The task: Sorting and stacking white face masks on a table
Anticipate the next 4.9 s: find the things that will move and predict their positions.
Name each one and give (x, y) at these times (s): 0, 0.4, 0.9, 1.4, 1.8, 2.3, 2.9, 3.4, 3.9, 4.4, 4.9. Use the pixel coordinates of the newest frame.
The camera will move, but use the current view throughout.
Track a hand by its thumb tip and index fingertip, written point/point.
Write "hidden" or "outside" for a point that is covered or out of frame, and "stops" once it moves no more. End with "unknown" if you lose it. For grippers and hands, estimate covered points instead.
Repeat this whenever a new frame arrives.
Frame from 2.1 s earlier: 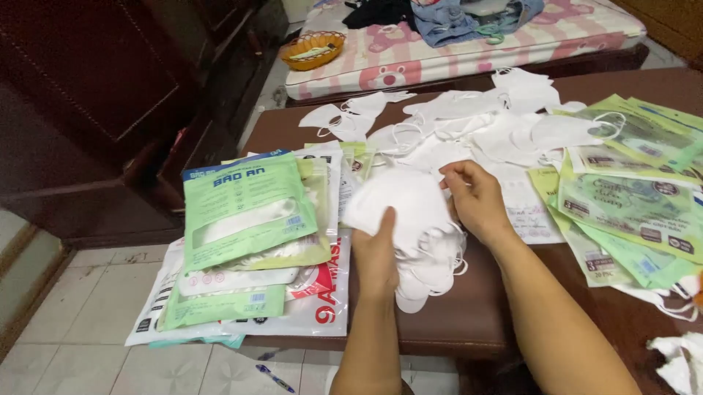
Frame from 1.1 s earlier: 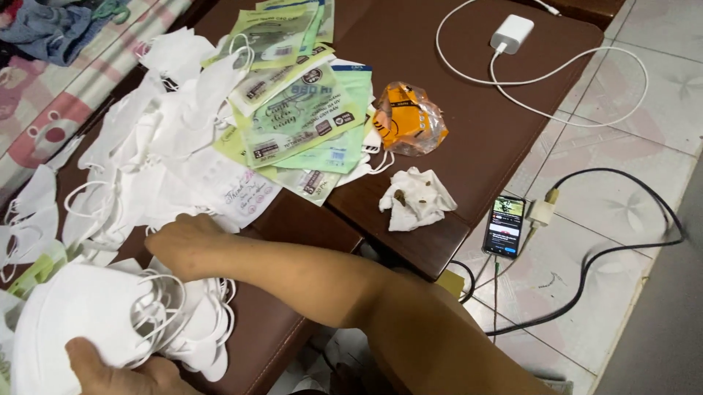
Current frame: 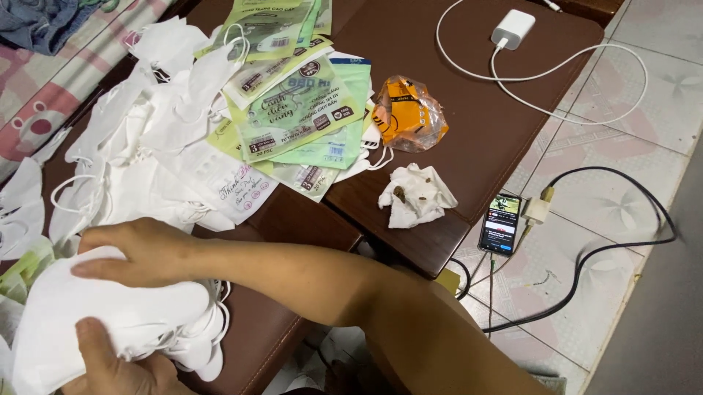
stack of white face masks: (93, 324) (68, 332) (72, 330) (73, 330) (76, 328) (71, 333) (80, 321) (100, 324) (55, 351) (60, 343) (52, 351)
white face mask: (104, 305) (68, 325) (72, 324) (73, 325) (76, 323) (71, 327) hidden hidden hidden hidden hidden
white face mask: hidden hidden hidden hidden hidden (154, 274) (129, 263) (124, 304) (72, 344) (79, 335) (74, 337)
left hand: (91, 318)/(56, 304) (48, 367)/(38, 332) (54, 357)/(37, 322) (53, 360)/(31, 334) (58, 357)/(28, 333) (50, 367)/(28, 345) (68, 325)/(68, 328) (97, 308)/(79, 310) (19, 368)/(33, 361) (42, 366)/(25, 365) (41, 366)/(4, 381)
right hand: (77, 271)/(81, 260) (166, 289)/(153, 279) (159, 284)/(168, 292) (186, 266)/(170, 266) (179, 272)/(157, 257) (143, 234)/(149, 248) (93, 215)/(97, 205) (92, 273)/(81, 256) (178, 296)/(166, 273) (173, 298)/(181, 274) (126, 218)/(122, 181)

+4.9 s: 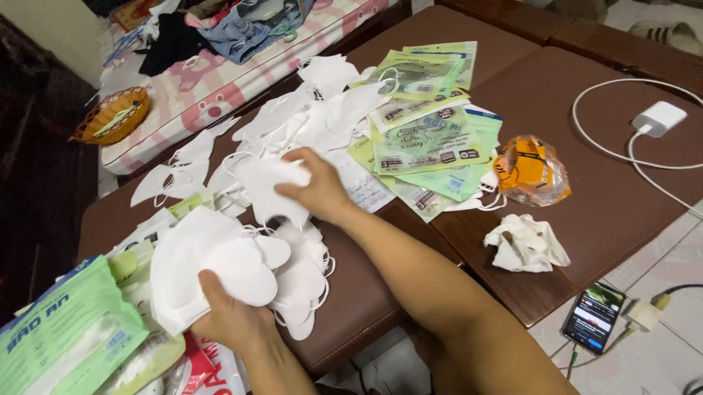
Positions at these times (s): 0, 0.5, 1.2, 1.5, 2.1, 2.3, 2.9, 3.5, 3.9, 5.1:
stack of white face masks: (211, 266) (248, 252) (222, 260) (232, 256) (243, 255) (251, 255) (230, 256) (216, 259) (219, 258) (240, 245)
white face mask: (272, 189) (253, 242) (209, 250) (224, 250) hidden hidden hidden hidden hidden hidden
white face mask: hidden hidden hidden (317, 256) (279, 225) (259, 239) (230, 243) (217, 248) (219, 247) hidden
white face mask: hidden hidden hidden hidden hidden hidden (313, 244) (305, 219) (300, 215) hidden
left hand: (206, 271)/(178, 274) (237, 249)/(232, 240) (162, 287)/(183, 248) (213, 269)/(217, 259) (230, 258)/(217, 258) (233, 248)/(222, 249) (225, 255)/(198, 261) (213, 263)/(194, 269) (217, 260)/(191, 267) (226, 254)/(213, 253)
right hand: (278, 190)/(285, 163) (264, 237)/(271, 224) (291, 247)/(285, 232) (289, 233)/(288, 226) (276, 198)/(277, 177) (265, 219)/(258, 194) (269, 220)/(275, 204) (294, 189)/(310, 190) (309, 232)/(300, 189) (320, 232)/(308, 210)

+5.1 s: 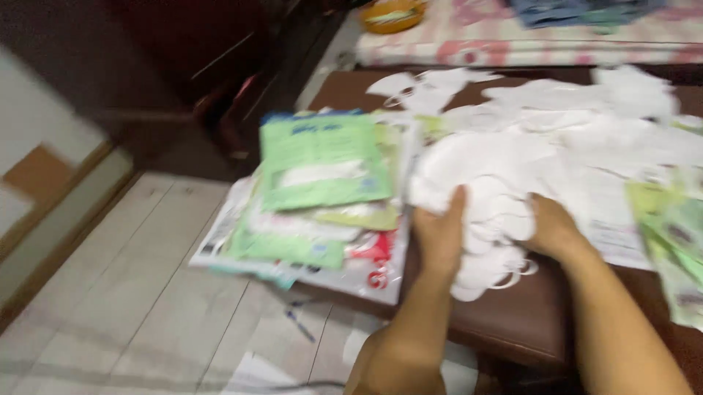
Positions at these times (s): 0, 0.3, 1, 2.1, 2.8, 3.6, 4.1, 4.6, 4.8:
stack of white face masks: (475, 187) (470, 186) (479, 202) (463, 188) (460, 186) (472, 196) (460, 197) (488, 223) (467, 197)
white face mask: hidden hidden hidden hidden hidden (543, 197) (612, 132) (495, 205) (465, 182)
left hand: (464, 185)/(443, 175) (460, 192)/(453, 184) (473, 191)/(468, 181) (447, 185)/(435, 173) (444, 186)/(431, 171) (455, 200)/(442, 174) (451, 192)/(448, 179) (478, 193)/(484, 190) (447, 186)/(446, 181)

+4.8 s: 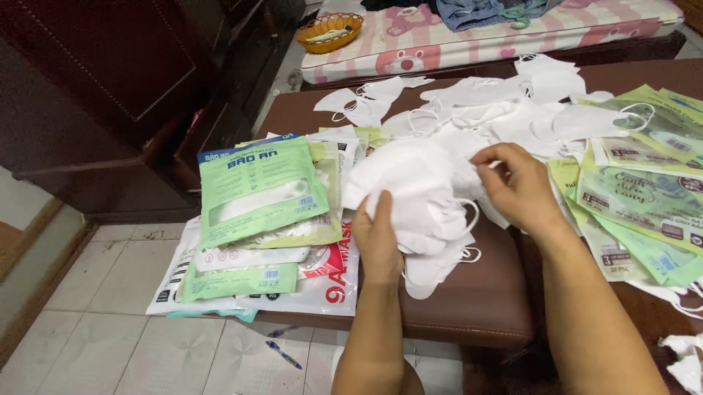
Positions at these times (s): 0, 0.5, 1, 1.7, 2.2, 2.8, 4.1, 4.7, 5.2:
stack of white face masks: (409, 197) (403, 192) (416, 199) (433, 204) (423, 195) (423, 184) (432, 219) (429, 219) (402, 210)
white face mask: hidden hidden (470, 204) (440, 198) (428, 190) (427, 180) hidden hidden hidden
white face mask: hidden hidden hidden hidden (480, 182) (483, 182) (446, 203) (434, 203) (400, 200)
left hand: (388, 191)/(388, 185) (381, 185)/(375, 185) (404, 198)/(398, 178) (411, 196)/(415, 178) (414, 200)/(404, 193) (412, 198)/(404, 180) (426, 210)/(422, 194) (392, 190)/(407, 189) (390, 194)/(392, 185)
right hand: (478, 174)/(472, 165) (439, 230)/(446, 202) (497, 175)/(500, 173) (464, 180)/(480, 148) (460, 196)/(473, 184) (490, 197)/(477, 185) (462, 182)/(471, 175) (457, 186)/(466, 178) (479, 170)/(481, 161)

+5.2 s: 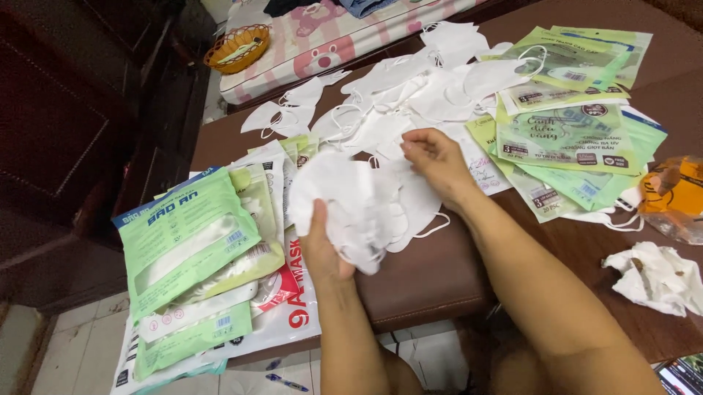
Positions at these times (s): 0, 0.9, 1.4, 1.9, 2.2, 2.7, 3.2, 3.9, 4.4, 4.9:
stack of white face masks: (341, 208) (331, 204) (363, 206) (345, 205) (341, 204) (339, 203) (340, 204) (335, 204) (338, 202) (359, 213)
white face mask: (409, 197) (386, 162) (368, 184) (346, 194) (341, 195) (339, 194) (340, 194) (347, 196) (351, 195) hidden
white face mask: hidden hidden hidden hidden hidden hidden (392, 139) (392, 139) (386, 131) (344, 194)
left hand: (322, 198)/(324, 187) (315, 200)/(310, 198) (328, 188)/(328, 181) (322, 195)/(310, 192) (320, 196)/(308, 193) (315, 195)/(304, 193) (315, 194)/(304, 192) (322, 203)/(303, 192) (329, 208)/(308, 191) (340, 198)/(331, 193)
right hand: (403, 148)/(403, 138) (425, 141)/(422, 134) (401, 152)/(400, 147) (393, 194)/(395, 160) (395, 186)/(396, 168) (394, 184)/(395, 169) (403, 161)/(411, 152) (406, 183)/(398, 132) (427, 133)/(424, 130) (372, 173)/(368, 172)

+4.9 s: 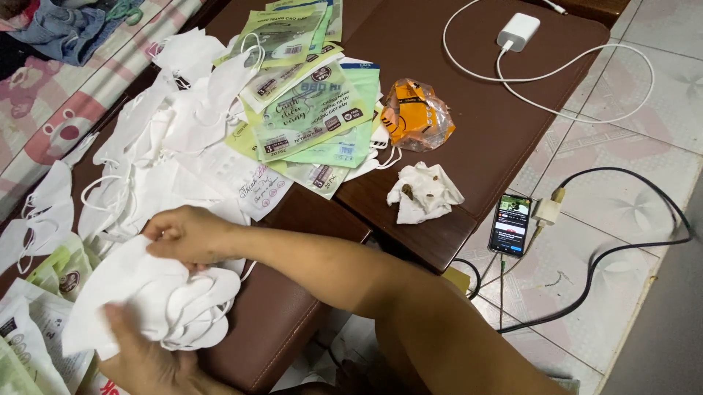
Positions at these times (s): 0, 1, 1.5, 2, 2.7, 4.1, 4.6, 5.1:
stack of white face masks: (154, 302) (115, 320) (108, 324) (127, 315) (97, 332) (86, 337) (96, 331) (96, 329)
white face mask: (126, 291) (85, 318) (75, 331) (102, 317) hidden hidden hidden hidden
white face mask: (193, 256) (171, 264) (179, 252) (154, 210) (83, 329) (65, 337) (75, 330) (75, 331)
white face mask: hidden hidden hidden (175, 295) (175, 295) (193, 263) (188, 269) (143, 209)
left hand: (101, 314)/(106, 303) (87, 334)/(58, 328) (62, 348)/(56, 355) (83, 329)/(80, 337) (61, 353)/(57, 358) (43, 367)/(37, 375) (60, 358)/(53, 366) (63, 354)/(56, 360)
right hand: (147, 247)/(147, 245) (175, 258)/(177, 252) (199, 227)/(192, 228) (178, 190)/(173, 183) (160, 245)/(154, 240) (227, 200)/(227, 201) (219, 254)/(203, 209) (185, 181)/(192, 171)

